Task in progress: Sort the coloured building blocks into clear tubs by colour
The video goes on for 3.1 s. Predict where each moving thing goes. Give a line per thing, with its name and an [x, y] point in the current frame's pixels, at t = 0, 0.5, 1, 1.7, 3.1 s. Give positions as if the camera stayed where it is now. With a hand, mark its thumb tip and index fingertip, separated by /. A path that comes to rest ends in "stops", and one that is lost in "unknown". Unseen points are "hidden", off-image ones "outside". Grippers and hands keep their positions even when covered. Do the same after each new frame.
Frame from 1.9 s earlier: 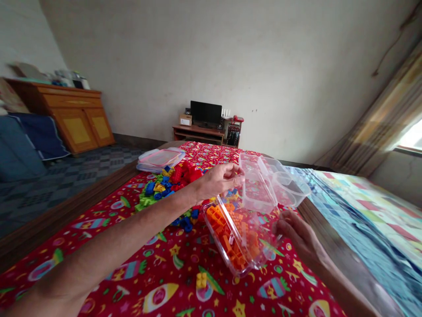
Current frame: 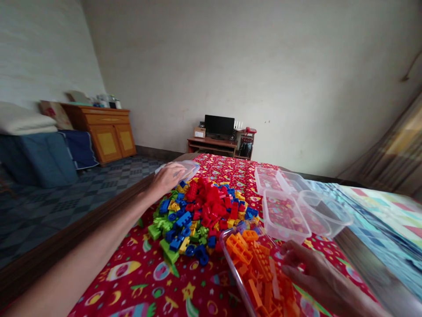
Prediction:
clear rectangular tub with labels: [262, 277] [272, 265] [246, 191] [218, 187] [234, 164]
left hand: [185, 171]/[188, 172] [217, 205]/[220, 202] [207, 208]/[213, 204] [209, 180]/[211, 171] [216, 188]/[222, 187]
right hand: [283, 266]/[285, 266] [291, 249]/[283, 240] [266, 182]/[258, 180] [228, 176]/[222, 170] [250, 165]/[243, 160]

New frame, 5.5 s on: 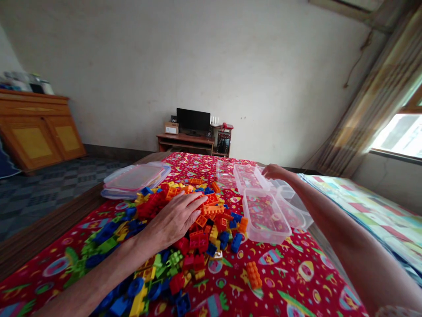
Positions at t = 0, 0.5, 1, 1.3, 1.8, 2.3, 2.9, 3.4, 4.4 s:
round clear tub: [294, 208] [294, 208] [294, 208] [299, 207] [304, 207] [304, 207] [301, 205] [300, 205] [314, 218]
left hand: [199, 212]/[207, 199] [199, 212]/[207, 199] [199, 212]/[207, 199] [199, 212]/[207, 198] [199, 213]/[207, 199] [200, 213]/[208, 198] [200, 213]/[208, 199] [200, 213]/[207, 198] [147, 211]/[159, 192]

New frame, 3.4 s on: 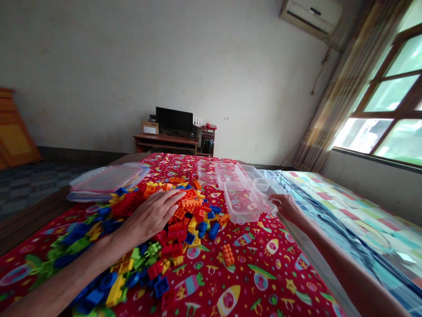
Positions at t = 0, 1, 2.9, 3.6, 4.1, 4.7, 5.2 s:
pile of coloured building blocks: [144, 232] [144, 232] [144, 232] [138, 245] [151, 234] [151, 235] [154, 232]
left hand: [177, 208]/[186, 194] [121, 207]/[135, 190] [117, 171]/[134, 164] outside [166, 226]/[173, 221] [129, 204]/[126, 196] [152, 205]/[146, 193]
right hand: [273, 201]/[267, 203] [196, 238]/[193, 201] unknown

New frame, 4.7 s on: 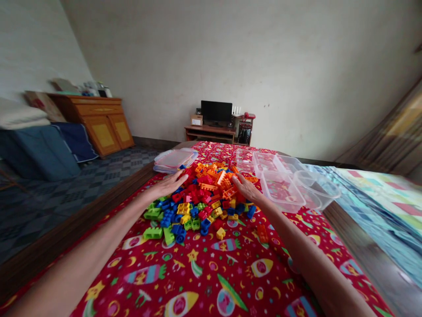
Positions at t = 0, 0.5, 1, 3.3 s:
left hand: [187, 176]/[184, 171] [201, 179]/[197, 170] unknown

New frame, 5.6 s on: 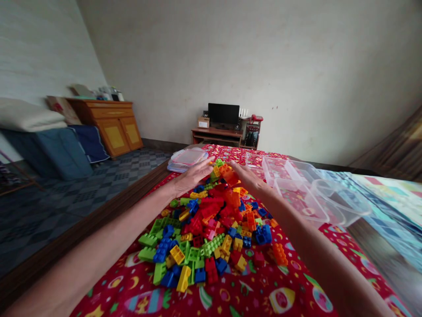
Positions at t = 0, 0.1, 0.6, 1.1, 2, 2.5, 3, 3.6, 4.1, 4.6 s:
pile of coloured building blocks: [211, 222] [212, 222] [216, 207] [213, 212] [217, 201] [212, 209] [213, 212] [211, 214] [211, 211] [207, 213]
right hand: [231, 161]/[223, 163] [231, 170]/[224, 170] [216, 279]/[201, 259] [236, 195]/[230, 187] [226, 206]/[221, 191] unknown

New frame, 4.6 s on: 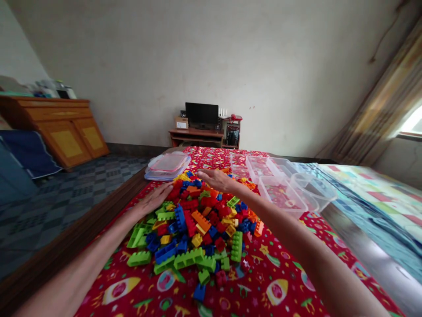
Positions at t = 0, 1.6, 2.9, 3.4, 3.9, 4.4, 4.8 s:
pile of coloured building blocks: [196, 222] [196, 222] [201, 224] [198, 220] [198, 220] [206, 221] [210, 220]
left hand: [174, 186]/[175, 182] [203, 222]/[214, 213] [192, 192]/[188, 181] [162, 218]/[164, 201] [144, 223]/[145, 211] [192, 214]/[188, 192] [141, 252]/[142, 211]
right hand: [200, 173]/[198, 175] [226, 215]/[218, 193] [218, 200]/[217, 187] [242, 217]/[239, 204] [238, 208]/[237, 198] [210, 261]/[202, 229] [204, 283]/[195, 271]

